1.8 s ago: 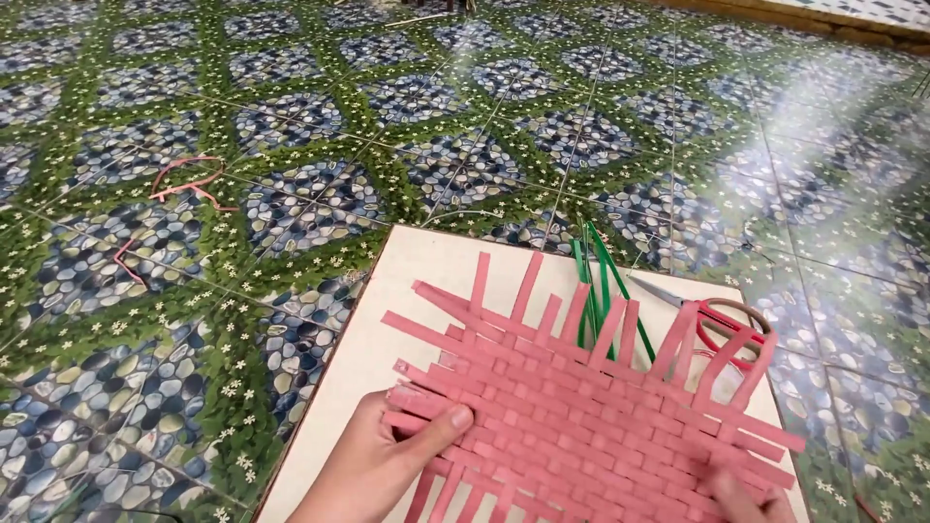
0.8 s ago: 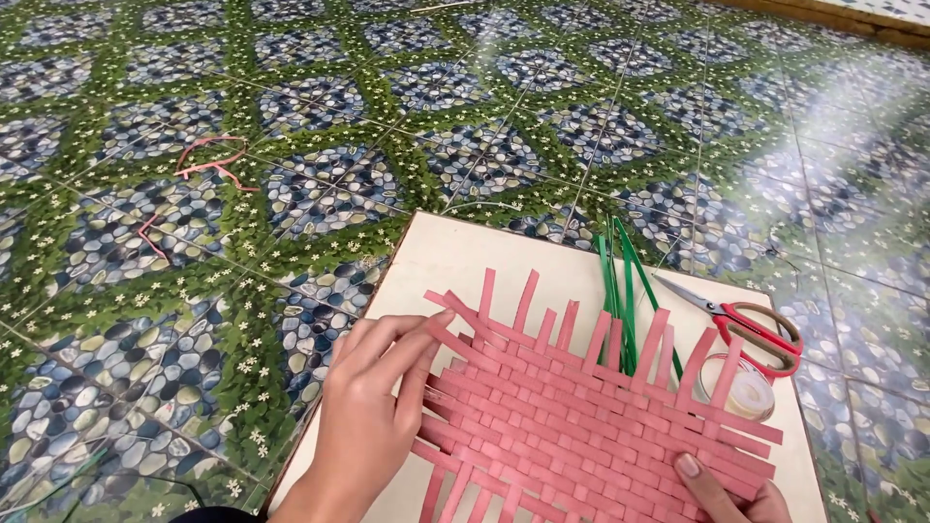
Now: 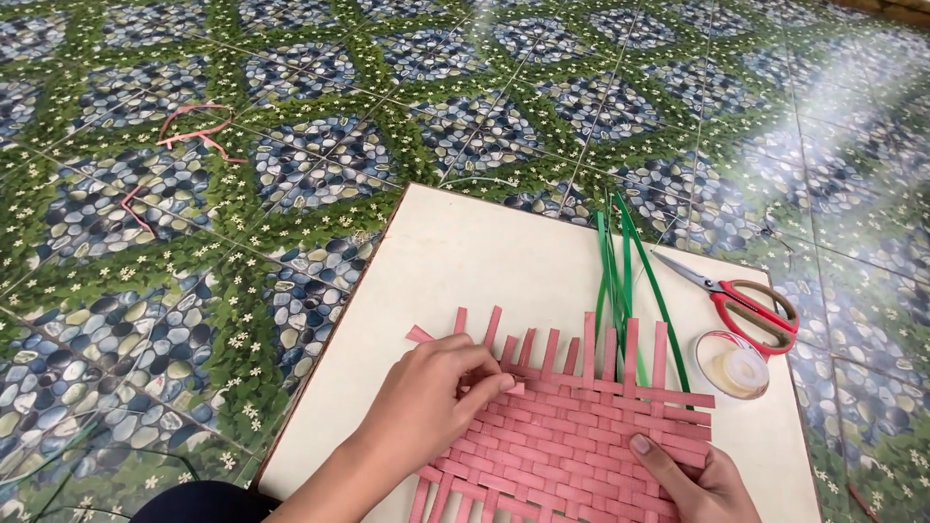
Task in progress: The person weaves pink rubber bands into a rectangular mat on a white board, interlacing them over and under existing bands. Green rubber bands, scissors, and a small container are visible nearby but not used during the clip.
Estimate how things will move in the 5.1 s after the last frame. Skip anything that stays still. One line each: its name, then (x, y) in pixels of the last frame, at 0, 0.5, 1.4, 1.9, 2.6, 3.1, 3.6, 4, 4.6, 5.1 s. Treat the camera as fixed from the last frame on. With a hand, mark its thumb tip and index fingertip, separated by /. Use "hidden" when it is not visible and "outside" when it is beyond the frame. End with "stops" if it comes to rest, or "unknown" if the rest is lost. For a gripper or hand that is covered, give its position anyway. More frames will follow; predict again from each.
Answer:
left hand: (513, 379)/(506, 387) (496, 390)/(484, 396) (506, 396)/(490, 406) (515, 407)/(503, 404) (487, 387)/(486, 404) (472, 380)/(484, 388) (458, 397)/(475, 402) (453, 408)/(484, 394) (433, 409)/(478, 396) (423, 416)/(464, 402)
right hand: (637, 436)/(620, 424) (630, 439)/(613, 423) (628, 441)/(615, 433) (630, 442)/(616, 433) (633, 442)/(616, 431) (641, 440)/(626, 438) (637, 440)/(630, 431) (636, 439)/(633, 425) (637, 442)/(629, 439) (640, 447)/(622, 443)

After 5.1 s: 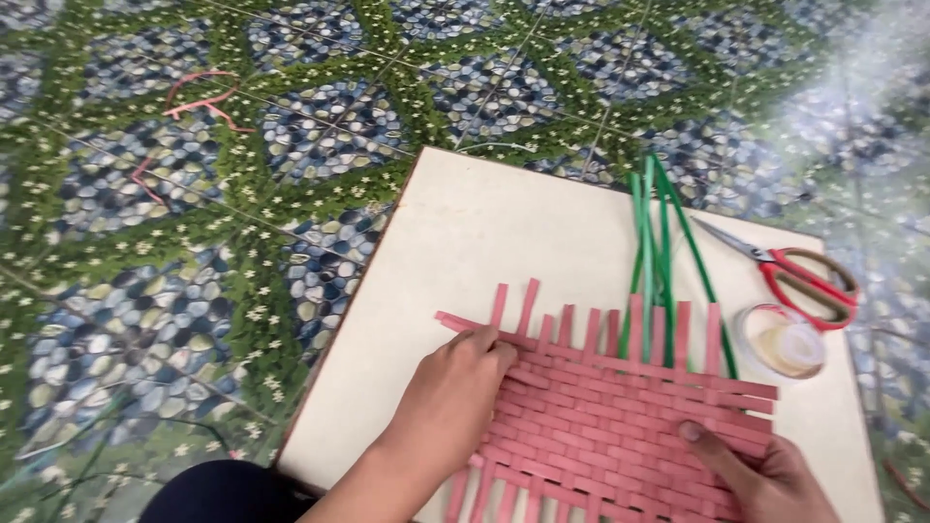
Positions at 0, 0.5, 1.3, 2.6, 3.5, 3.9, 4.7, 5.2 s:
left hand: (448, 393)/(491, 379) (419, 368)/(416, 388) (447, 410)/(462, 370) (534, 424)/(526, 425) (532, 424)/(525, 438) (536, 424)/(528, 436) (531, 414)/(500, 443) (453, 396)/(433, 379)
right hand: (681, 428)/(660, 423) (672, 415)/(652, 412) (682, 420)/(663, 414) (687, 425)/(662, 422) (681, 421)/(669, 450) (680, 419)/(663, 433) (684, 424)/(665, 450) (664, 407)/(646, 429)

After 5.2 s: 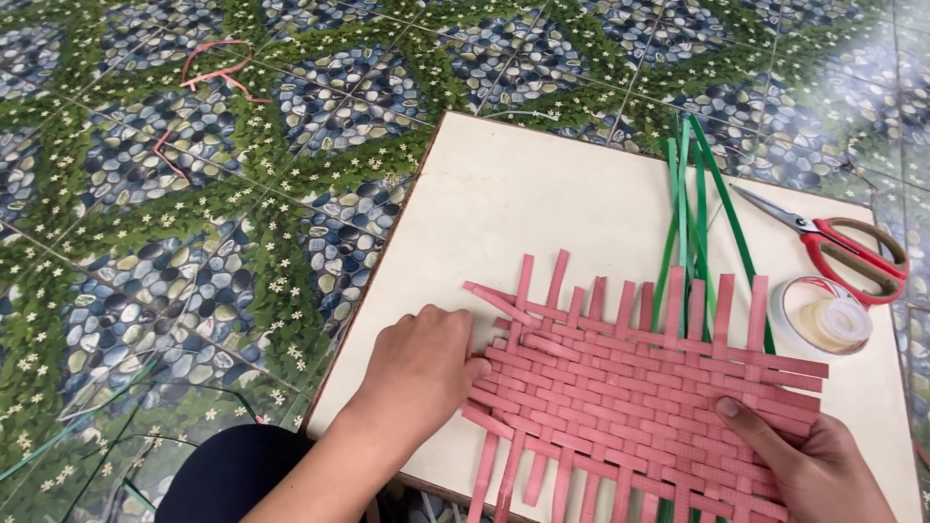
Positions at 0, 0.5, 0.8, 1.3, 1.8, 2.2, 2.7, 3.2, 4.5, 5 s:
left hand: (480, 367)/(459, 350) (470, 346)/(424, 392) (457, 368)/(456, 385) (469, 395)/(464, 377) (467, 392)/(452, 377) (474, 378)/(464, 346) (530, 409)/(519, 395) (519, 392)/(554, 409) (531, 397)/(542, 410) (573, 422)/(559, 430)
right hand: (701, 381)/(680, 404) (716, 389)/(694, 399) (726, 398)/(702, 404) (741, 401)/(719, 391) (738, 399)/(714, 391) (735, 401)/(714, 413) (723, 400)/(764, 451) (733, 399)/(715, 406) (743, 404)/(714, 400) (742, 398)/(714, 386)

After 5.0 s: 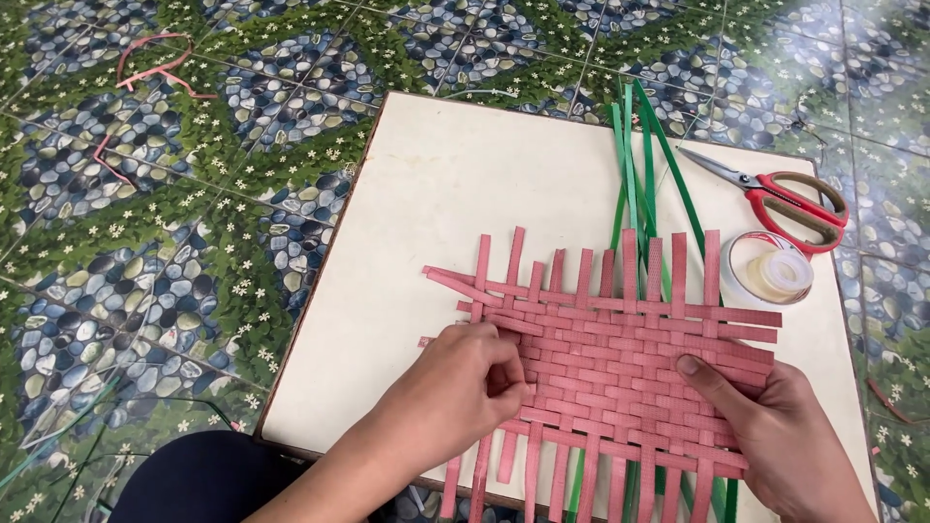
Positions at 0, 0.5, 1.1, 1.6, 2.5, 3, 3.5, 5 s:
left hand: (529, 395)/(516, 404) (522, 400)/(515, 406) (514, 401)/(520, 409) (443, 405)/(527, 400) (487, 407)/(502, 426) (483, 410)/(530, 415) (524, 400)/(529, 396) (445, 386)/(483, 406)

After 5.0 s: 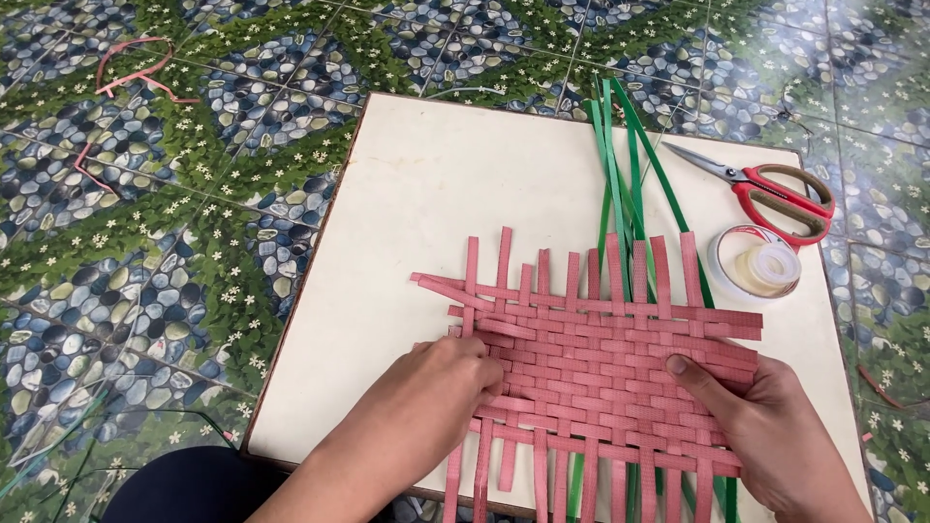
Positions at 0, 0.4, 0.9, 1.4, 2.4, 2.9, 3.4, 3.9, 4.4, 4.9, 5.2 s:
left hand: (436, 392)/(474, 411) (507, 405)/(491, 401) (495, 411)/(524, 407) (517, 410)/(512, 411) (471, 409)/(516, 410) (447, 415)/(541, 394) (506, 410)/(513, 404) (497, 411)/(523, 407) (496, 400)/(499, 371) (406, 402)/(499, 387) (438, 395)/(507, 391)

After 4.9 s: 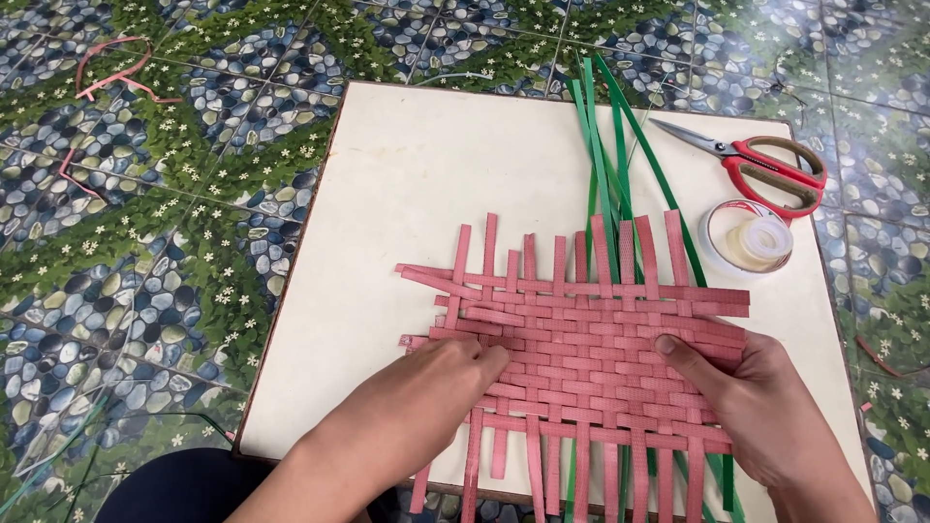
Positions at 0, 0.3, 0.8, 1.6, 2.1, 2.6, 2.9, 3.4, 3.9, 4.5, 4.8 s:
left hand: (397, 396)/(491, 376) (429, 387)/(499, 380) (453, 410)/(524, 354) (543, 421)/(497, 370) (523, 447)/(533, 347) (528, 450)/(530, 349) (533, 446)/(529, 350) (537, 441)/(534, 339) (466, 383)/(469, 380) (481, 394)/(458, 396) (447, 412)/(413, 395)

